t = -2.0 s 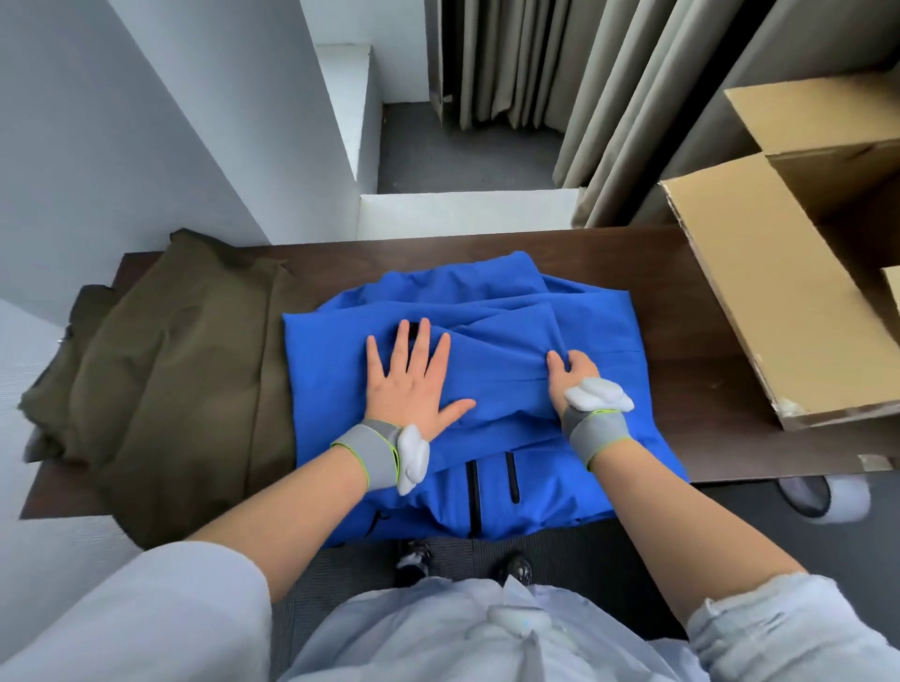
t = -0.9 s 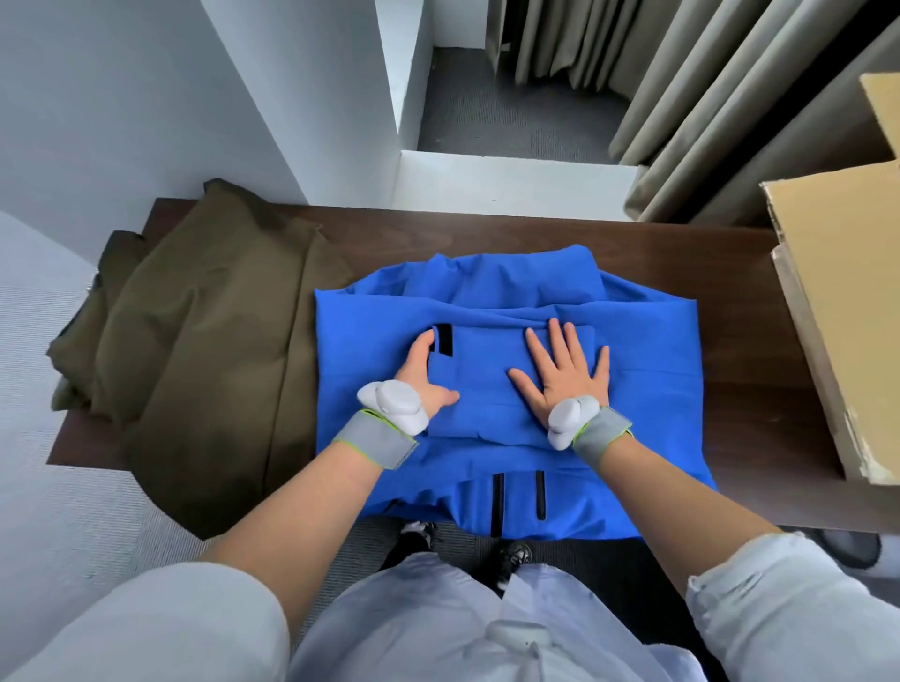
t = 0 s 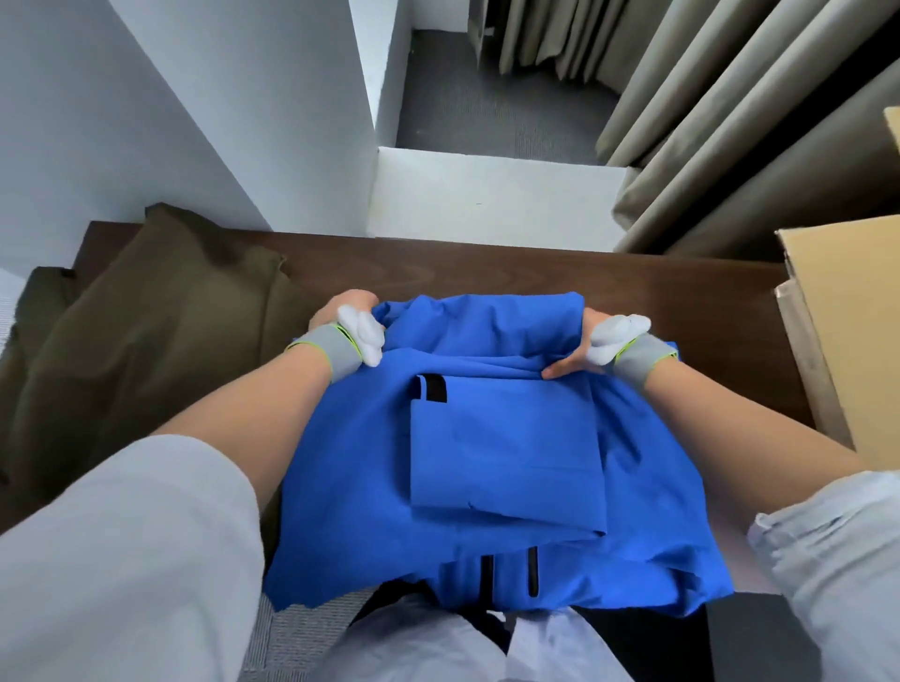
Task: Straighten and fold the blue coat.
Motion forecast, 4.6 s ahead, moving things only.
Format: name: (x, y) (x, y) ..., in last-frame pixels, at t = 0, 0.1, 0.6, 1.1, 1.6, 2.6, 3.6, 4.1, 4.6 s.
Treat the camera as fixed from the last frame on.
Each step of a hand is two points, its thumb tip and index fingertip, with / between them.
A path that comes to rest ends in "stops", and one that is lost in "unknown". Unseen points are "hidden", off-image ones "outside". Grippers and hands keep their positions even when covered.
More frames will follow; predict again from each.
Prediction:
blue coat: (495, 450) (492, 429) (504, 339) (509, 401) (512, 429) (508, 478) (516, 388) (517, 381) (514, 467)
left hand: (367, 328)/(366, 324) (364, 285)/(364, 283) (389, 155)/(396, 144) (461, 288)/(430, 233) (469, 405)/(454, 357) (420, 594)/(419, 542) (519, 363)/(536, 376) (520, 353)/(537, 365) (491, 409)/(514, 408)
right hand: (539, 366)/(565, 320) (532, 333)/(554, 301) (577, 207)/(619, 184) (539, 293)/(562, 252) (573, 420)/(582, 371) (587, 630)/(614, 565) (493, 178)/(504, 169) (490, 204)/(530, 192) (521, 375)/(567, 369)

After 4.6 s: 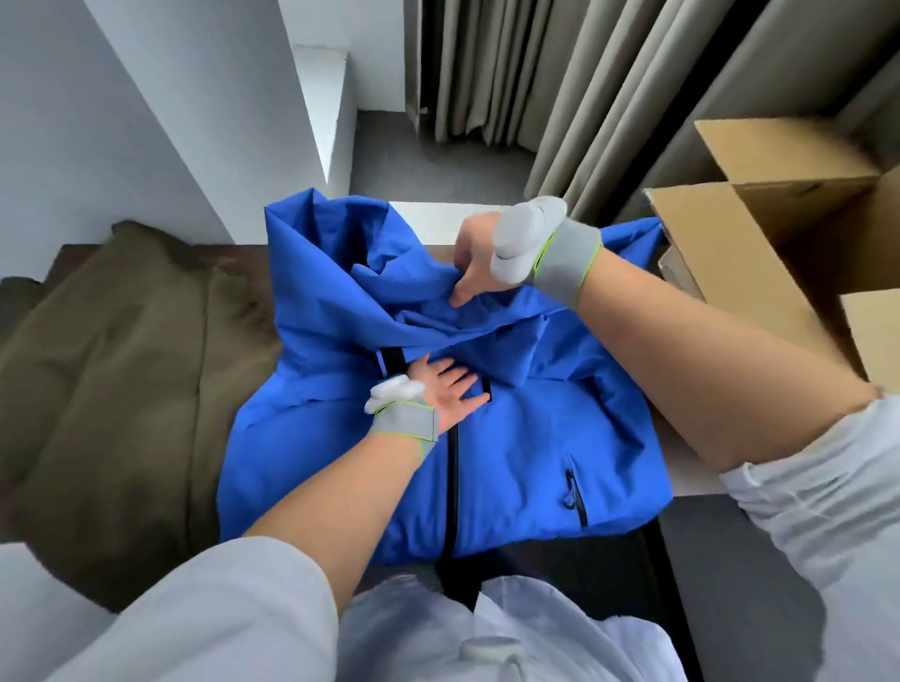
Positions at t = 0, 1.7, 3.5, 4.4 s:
left hand: (436, 356)/(458, 362) (410, 296)/(421, 298) (292, 317)/(234, 278) (479, 278)/(471, 236)
right hand: (450, 301)/(481, 284) (451, 334)/(437, 280) (402, 408)/(419, 341) (488, 292)/(500, 269)

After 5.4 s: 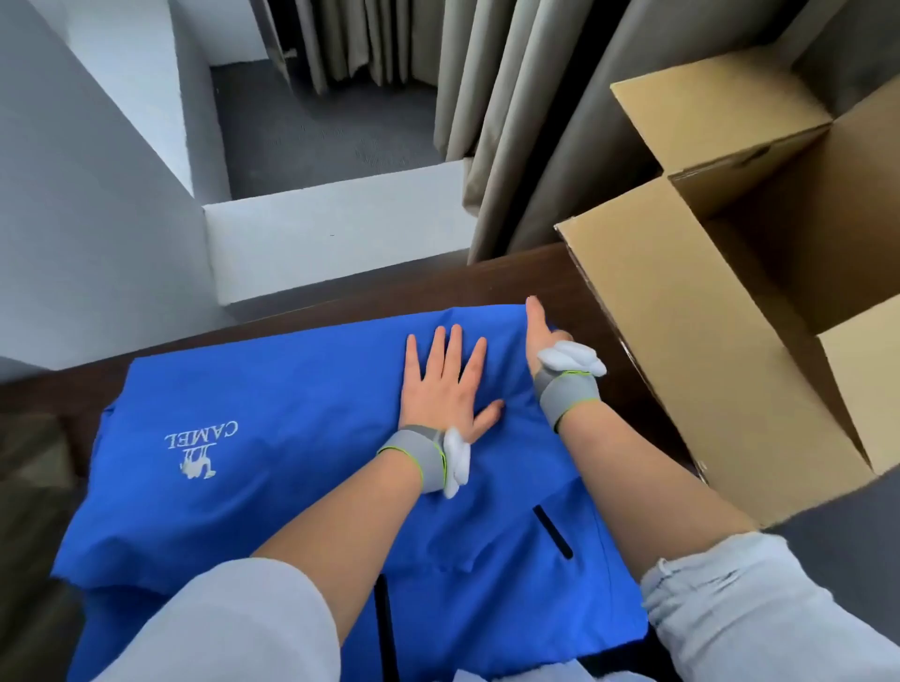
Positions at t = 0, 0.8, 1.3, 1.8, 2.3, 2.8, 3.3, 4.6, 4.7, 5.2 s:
blue coat: (359, 492) (359, 501) (360, 502) (350, 403) (350, 494) (373, 579) (386, 638) (387, 496) (372, 459) (324, 404)
left hand: (501, 395)/(480, 334) (260, 382)/(226, 347) (278, 447)/(241, 438) (342, 388)/(312, 375) (366, 563)/(343, 499) (370, 662)/(352, 592) (332, 666)/(314, 588) (240, 535)/(237, 475) (220, 476)/(209, 421) (207, 550)/(213, 542)
right hand: (535, 302)/(546, 334) (405, 321)/(471, 277) (249, 360)/(293, 333) (230, 323)/(259, 271) (314, 473)/(288, 422) (426, 679)/(349, 602) outside/(387, 645) (378, 470)/(386, 397) (364, 434)/(380, 368) (430, 486)/(388, 414)

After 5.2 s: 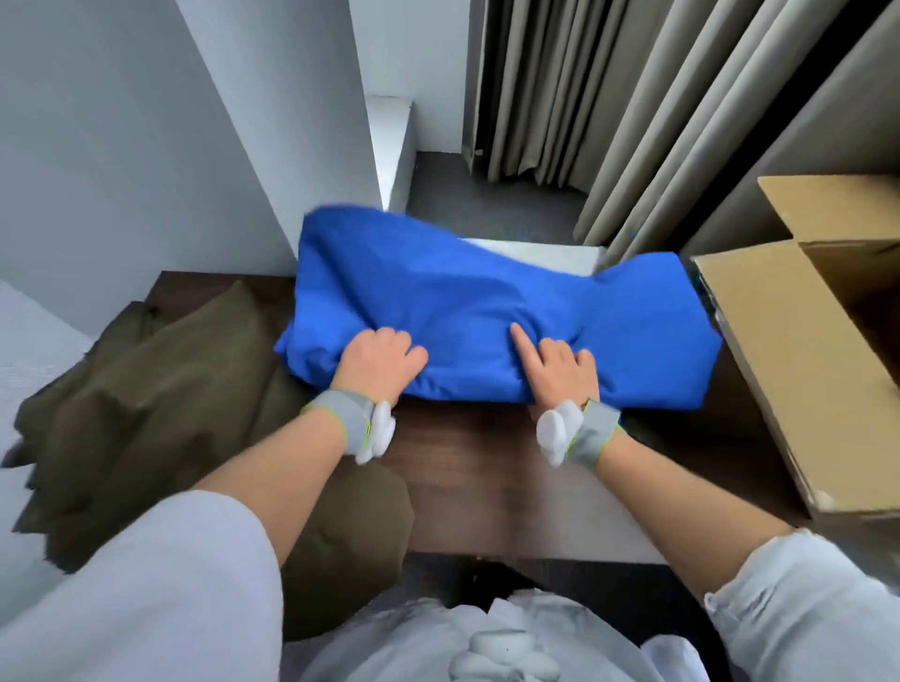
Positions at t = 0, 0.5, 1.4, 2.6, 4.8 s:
blue coat: (495, 321) (492, 391) (504, 388) (465, 377) (518, 377)
left hand: (395, 383)/(394, 386) (431, 384)/(422, 351) (407, 353)/(392, 327) (303, 366)/(296, 370) (501, 413)/(464, 370)
right hand: (542, 418)/(528, 353) (482, 388)/(495, 354) (465, 372)/(467, 338) (375, 358)/(390, 327) (445, 322)/(472, 321)

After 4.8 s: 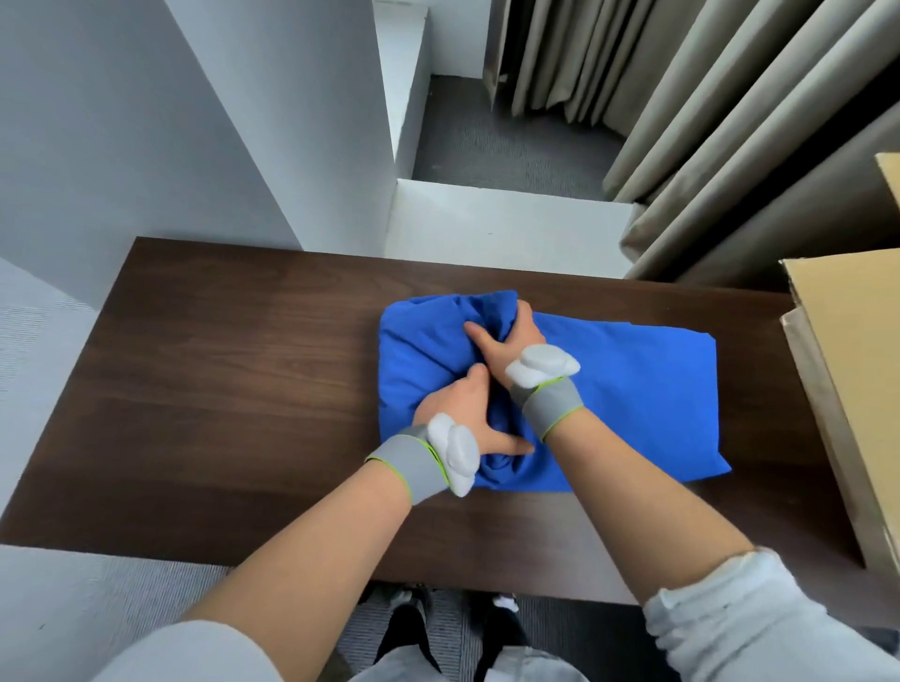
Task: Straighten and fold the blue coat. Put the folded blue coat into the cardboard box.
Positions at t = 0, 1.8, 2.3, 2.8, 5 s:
blue coat: (551, 397) (561, 415) (601, 438) (612, 416) outside
cardboard box: (851, 380) (851, 380) (851, 380) (851, 380) outside
left hand: (531, 446)/(489, 386) (583, 446)/(550, 383) (703, 509)/(658, 482) (598, 351)/(543, 337) outside

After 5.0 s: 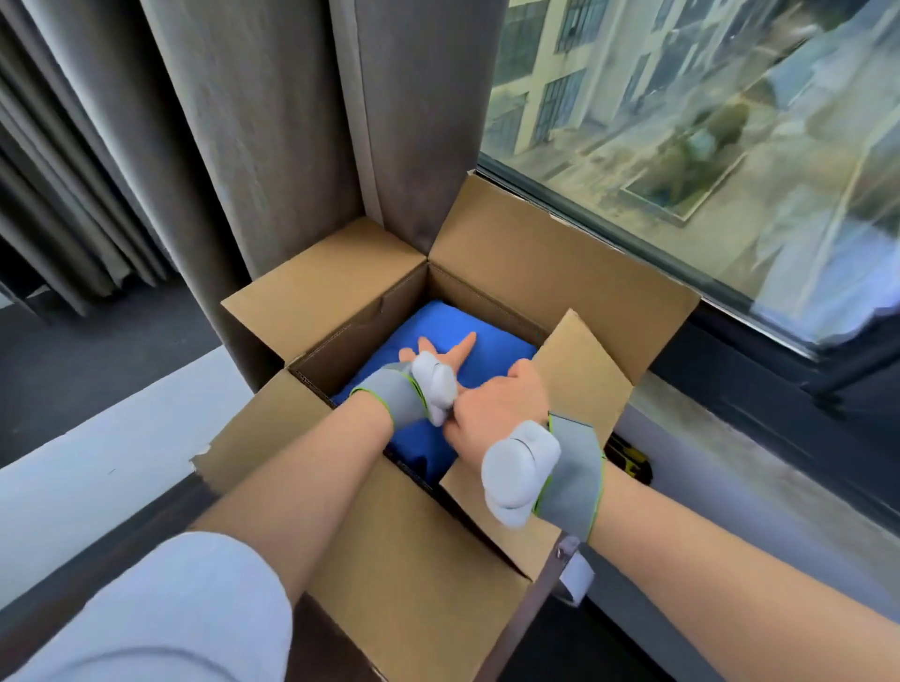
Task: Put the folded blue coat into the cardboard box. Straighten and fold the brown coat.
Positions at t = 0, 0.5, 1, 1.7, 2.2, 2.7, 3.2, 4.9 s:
blue coat: (433, 377) (464, 408) (455, 399) (476, 429) (473, 464) hidden hidden hidden
cardboard box: (443, 401) (458, 410) (472, 419) (472, 419) (472, 419) hidden hidden hidden
left hand: (467, 393)/(464, 337) (479, 442)/(443, 342) (469, 372)/(410, 331) (462, 446)/(430, 351) (285, 406)/(296, 416) outside outside outside

